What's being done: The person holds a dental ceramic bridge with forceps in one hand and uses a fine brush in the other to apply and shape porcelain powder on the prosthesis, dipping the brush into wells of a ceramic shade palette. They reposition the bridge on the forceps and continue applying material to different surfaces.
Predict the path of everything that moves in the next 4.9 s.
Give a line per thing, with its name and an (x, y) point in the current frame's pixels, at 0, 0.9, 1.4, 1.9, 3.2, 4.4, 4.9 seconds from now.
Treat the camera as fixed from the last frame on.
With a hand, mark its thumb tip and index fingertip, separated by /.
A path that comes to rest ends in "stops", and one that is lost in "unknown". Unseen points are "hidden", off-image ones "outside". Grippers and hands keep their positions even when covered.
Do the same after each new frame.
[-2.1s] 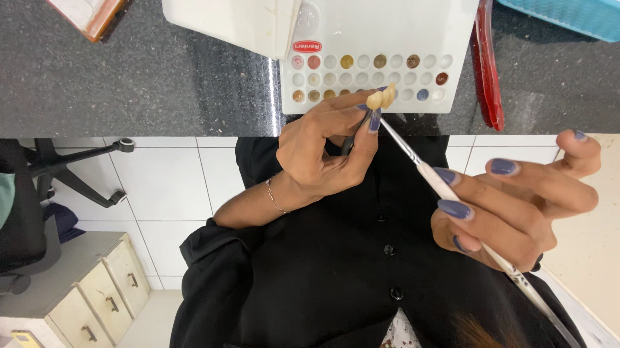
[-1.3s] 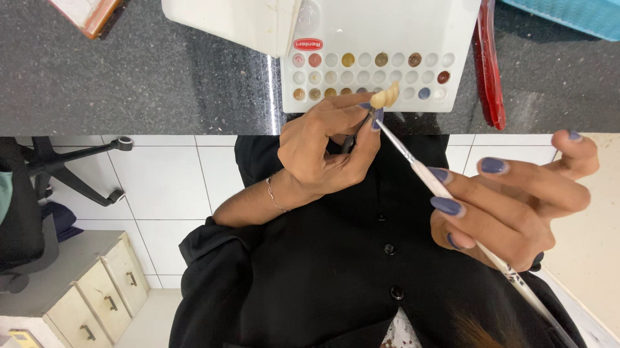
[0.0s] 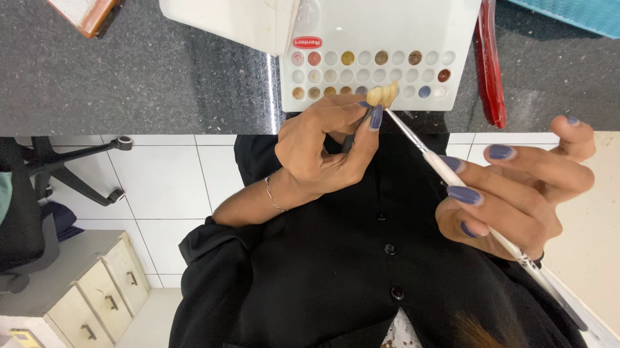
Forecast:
fine white-handled brush: (481, 217) (479, 219) (491, 216) (490, 226) (490, 222) (488, 225) (483, 203)
curved metal forceps: (351, 139) (350, 139) (351, 139) (350, 140) (349, 140) (353, 129) (359, 102)
ceramic dental bridge: (383, 95) (381, 96) (382, 96) (382, 96) (379, 97) (374, 95) (365, 85)
right hand: (468, 224)/(461, 194) (459, 222)/(452, 191) (478, 232)/(474, 197) (471, 234)/(463, 197) (476, 232)/(470, 196) (460, 230)/(457, 194) (468, 217)/(462, 188)

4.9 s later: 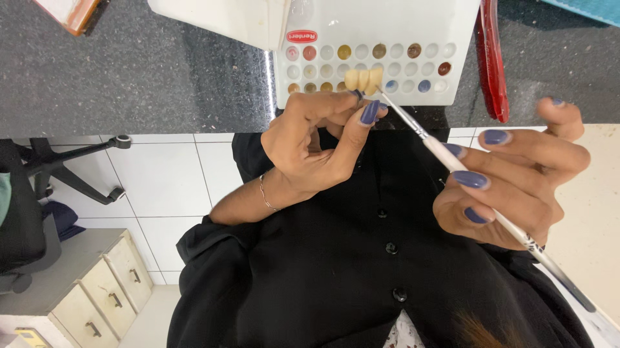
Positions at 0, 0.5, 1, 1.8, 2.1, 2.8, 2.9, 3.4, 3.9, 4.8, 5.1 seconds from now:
fine white-handled brush: (484, 198) (492, 201) (485, 202) (499, 202) (493, 202) (545, 149) (551, 140) (403, 100) (409, 111) (418, 160) (422, 196)
curved metal forceps: (357, 97) (358, 98) (359, 100) (361, 101) (361, 101) (361, 132) (356, 138) (327, 191) (367, 183) (361, 205) (367, 218)
ceramic dental bridge: (363, 79) (363, 84) (365, 84) (368, 86) (369, 87) (380, 119) (377, 123) (382, 187) (386, 177) (399, 216) (413, 245)
left hand: (368, 105)/(350, 101) (364, 105)/(345, 104) (368, 106)/(347, 104) (368, 107)/(349, 107) (370, 106)/(349, 107) (351, 144)/(355, 128) (345, 150)/(348, 133) (354, 195)/(353, 187) (348, 191)/(356, 188) (373, 216)/(345, 195) (369, 232)/(350, 204)
right hand: (469, 213)/(463, 183) (490, 219)/(478, 186) (471, 214)/(464, 184) (494, 217)/(483, 183) (485, 220)/(474, 186) (506, 196)/(509, 174) (508, 172)/(521, 153) (374, 98)/(387, 83) (368, 90)/(373, 83) (404, 217)/(439, 194) (411, 233)/(446, 221)

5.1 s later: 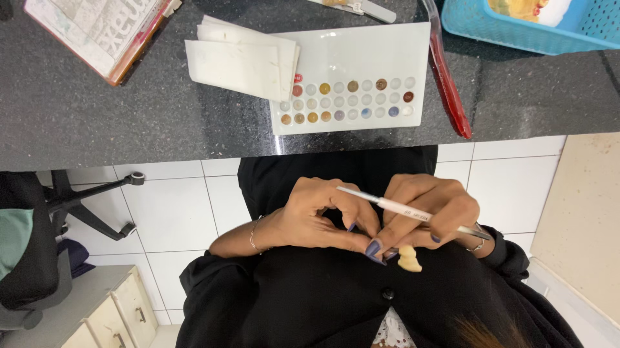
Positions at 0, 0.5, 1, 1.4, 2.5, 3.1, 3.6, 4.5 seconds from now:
fine white-handled brush: (414, 213) (494, 191) (462, 179) (493, 142) (520, 132) (514, 132) (509, 140) (492, 241)
curved metal forceps: (363, 235) (383, 227) (326, 151) (271, 128) (264, 111) (267, 111) (269, 106) (276, 111)
ceramic dental bridge: (409, 259) (486, 251) (409, 203) (370, 158) (354, 156) (361, 148) (365, 145) (372, 151)
left hand: (366, 248)/(346, 222) (329, 248)/(354, 200) (343, 161)/(352, 132) (309, 137)/(294, 97) (293, 119)/(163, 55) (296, 112)/(163, 55) (298, 108)/(161, 51) (304, 112)/(173, 60)
right hand: (406, 248)/(439, 235) (460, 246)/(495, 221) (396, 187)/(428, 185) (497, 178)/(504, 140) (493, 143)/(486, 118) (437, 135)/(436, 111) (462, 138)/(462, 117) (476, 253)/(465, 215)

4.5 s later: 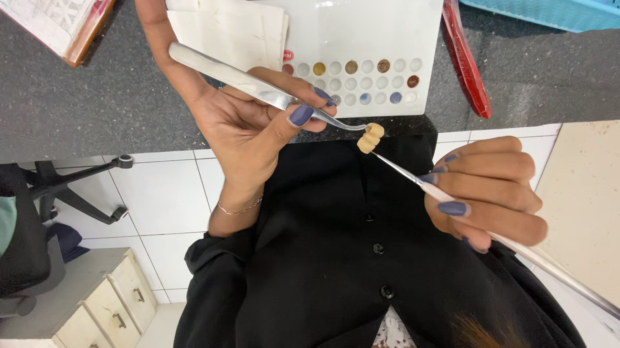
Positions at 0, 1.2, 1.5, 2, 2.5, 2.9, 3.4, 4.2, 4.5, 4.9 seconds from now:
fine white-handled brush: (494, 234) (492, 241) (492, 240) (492, 241) (492, 241) (495, 241) (498, 241) (523, 152) (515, 149) (515, 147)
right hand: (477, 247)/(467, 206) (475, 260)/(467, 216) (472, 258)/(465, 215) (471, 257)/(465, 213) (471, 256)/(465, 212) (483, 262)/(474, 217) (484, 258)/(478, 216) (496, 161)/(491, 130) (466, 151)/(457, 124) (468, 148)/(459, 121)

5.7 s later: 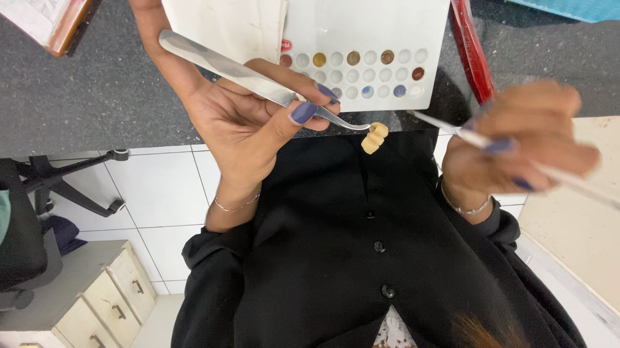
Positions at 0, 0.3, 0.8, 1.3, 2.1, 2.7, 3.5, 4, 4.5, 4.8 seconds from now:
fine white-handled brush: (523, 160) (500, 223) (500, 223) (524, 149) (520, 143) (503, 211) (504, 211) (501, 211) (501, 208) (499, 204)
curved metal forceps: (263, 86) (261, 87) (260, 86) (258, 73) stops
ceramic dental bridge: (375, 137) (373, 139) (372, 139) (366, 136) (373, 127) (369, 133) (370, 133) (369, 133) (367, 131) (364, 128)
left hand: (297, 94)/(146, 21) (298, 94)/(142, 20) (296, 94)/(146, 20) (296, 85)/(137, 16) (294, 84)/(138, 24) (296, 78)/(144, 14) stops
right hand: (505, 168)/(498, 151) (495, 250)/(486, 204) (484, 243)/(478, 197) (500, 155)/(488, 125) (477, 150)/(472, 115) (492, 231)/(490, 193) (488, 232)/(482, 194) (485, 228)/(478, 191) (478, 223)/(470, 182) (471, 216)/(460, 177)

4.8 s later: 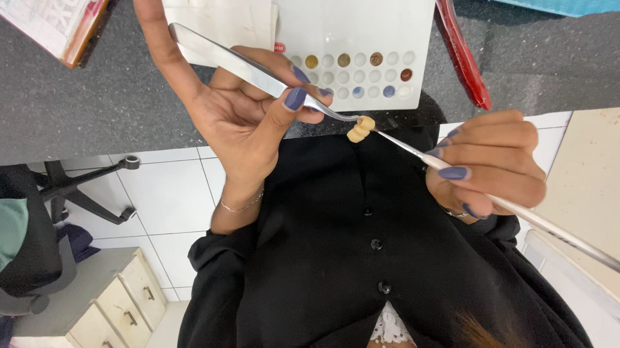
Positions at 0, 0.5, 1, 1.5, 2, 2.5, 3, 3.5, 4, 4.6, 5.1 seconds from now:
fine white-handled brush: (497, 199) (498, 199) (498, 198) (513, 143) (514, 140) (528, 133) (504, 191) (504, 192) (504, 198) (503, 201) (509, 202)
right hand: (470, 211)/(458, 173) (473, 208)/(464, 172) (476, 213)/(468, 176) (468, 144)/(460, 114) (460, 135)/(456, 109) (495, 140)/(497, 115) (490, 213)/(485, 174) (491, 212)/(487, 175) (474, 210)/(468, 178) (487, 220)/(483, 185) (495, 212)/(498, 185)

